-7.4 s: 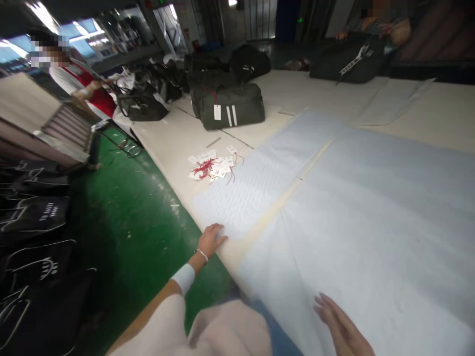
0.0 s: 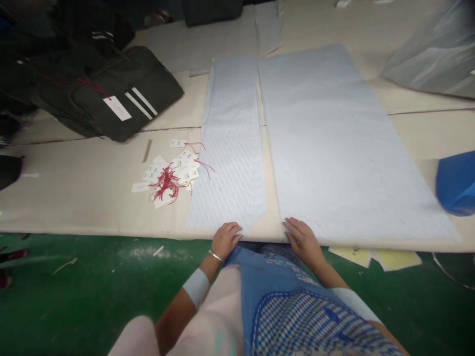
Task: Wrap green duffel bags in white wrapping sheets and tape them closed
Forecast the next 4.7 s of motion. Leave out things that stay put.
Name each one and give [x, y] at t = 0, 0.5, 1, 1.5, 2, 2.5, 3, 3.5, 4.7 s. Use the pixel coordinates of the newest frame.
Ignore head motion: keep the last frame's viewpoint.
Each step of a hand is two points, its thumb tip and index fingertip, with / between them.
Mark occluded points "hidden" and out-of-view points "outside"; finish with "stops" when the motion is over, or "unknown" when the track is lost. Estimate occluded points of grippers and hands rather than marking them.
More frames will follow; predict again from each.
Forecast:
narrow white wrapping sheet: [232, 143] [232, 143] [232, 143] [230, 144] [233, 147] [234, 148] [235, 147] [233, 153] [241, 145]
left hand: [241, 234]/[242, 230] [244, 238]/[246, 234] [243, 236]/[245, 236] [232, 228]/[232, 228] [248, 228]/[249, 227] [257, 235]/[258, 227] [275, 189]/[274, 174] [258, 177]/[255, 165] [277, 159]/[267, 148]
right hand: [288, 233]/[283, 223] [288, 233]/[282, 222] [289, 233]/[283, 222] [284, 234]/[279, 223] [263, 219]/[258, 225] [263, 222]/[254, 228] [269, 233]/[264, 231] [288, 222]/[297, 207] [290, 212]/[293, 197]

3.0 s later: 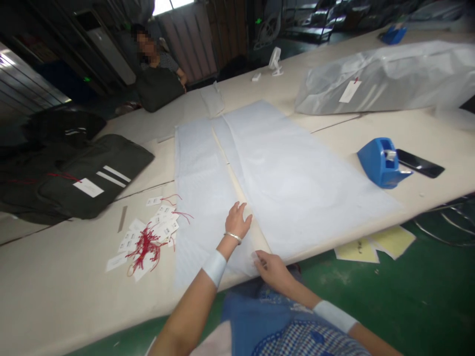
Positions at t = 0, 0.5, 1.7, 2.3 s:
narrow white wrapping sheet: [206, 190] [208, 195] [215, 185] [216, 176]
left hand: [249, 216]/[245, 203] [235, 210]/[229, 199] [246, 188]/[235, 182] [268, 171]/[270, 163]
right hand: [257, 262]/[253, 262] [273, 244]/[274, 226] [272, 233]/[269, 218] [283, 230]/[278, 215]

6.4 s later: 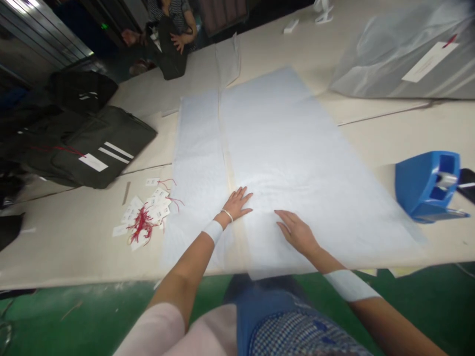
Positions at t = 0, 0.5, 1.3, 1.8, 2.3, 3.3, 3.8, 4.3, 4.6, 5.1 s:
narrow white wrapping sheet: [212, 173] [202, 174] [200, 176] [206, 179] [213, 178] [206, 175] [207, 180] stops
left hand: [252, 210]/[252, 195] [246, 215]/[248, 202] [240, 220]/[242, 218] [236, 223]/[236, 220] [237, 221]/[236, 219] [239, 209]/[238, 209] [230, 211]/[231, 211] [231, 212]/[233, 211] [235, 212]/[236, 212] [236, 211]/[239, 211]
right hand: [280, 223]/[274, 212] [241, 273]/[243, 265] [242, 271]/[243, 269] [248, 278]/[255, 280] [249, 280]/[249, 278] [249, 278]/[247, 277] [247, 278]/[247, 278] [247, 281]/[247, 278] stops

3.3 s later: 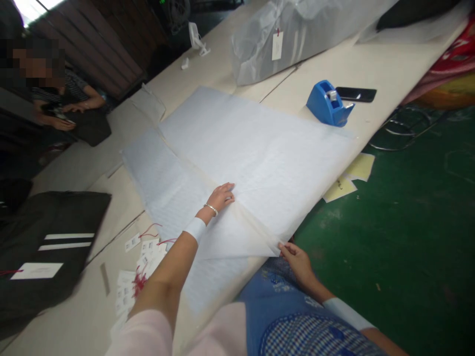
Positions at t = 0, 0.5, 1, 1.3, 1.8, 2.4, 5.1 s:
narrow white wrapping sheet: [186, 188] [190, 193] [190, 197] [188, 191] [188, 193] [190, 193] [196, 191]
left hand: [233, 200]/[233, 201] [227, 207]/[228, 207] [228, 207]/[230, 206] [231, 204]/[233, 205] [232, 203]/[234, 202] [242, 215]/[234, 202] [247, 227]/[235, 202]
right hand: [279, 244]/[278, 248] [278, 246]/[278, 250] [279, 248]/[279, 249] [279, 249]/[279, 250] [279, 250]/[279, 252] [278, 253]/[281, 252] [323, 127]/[320, 128]

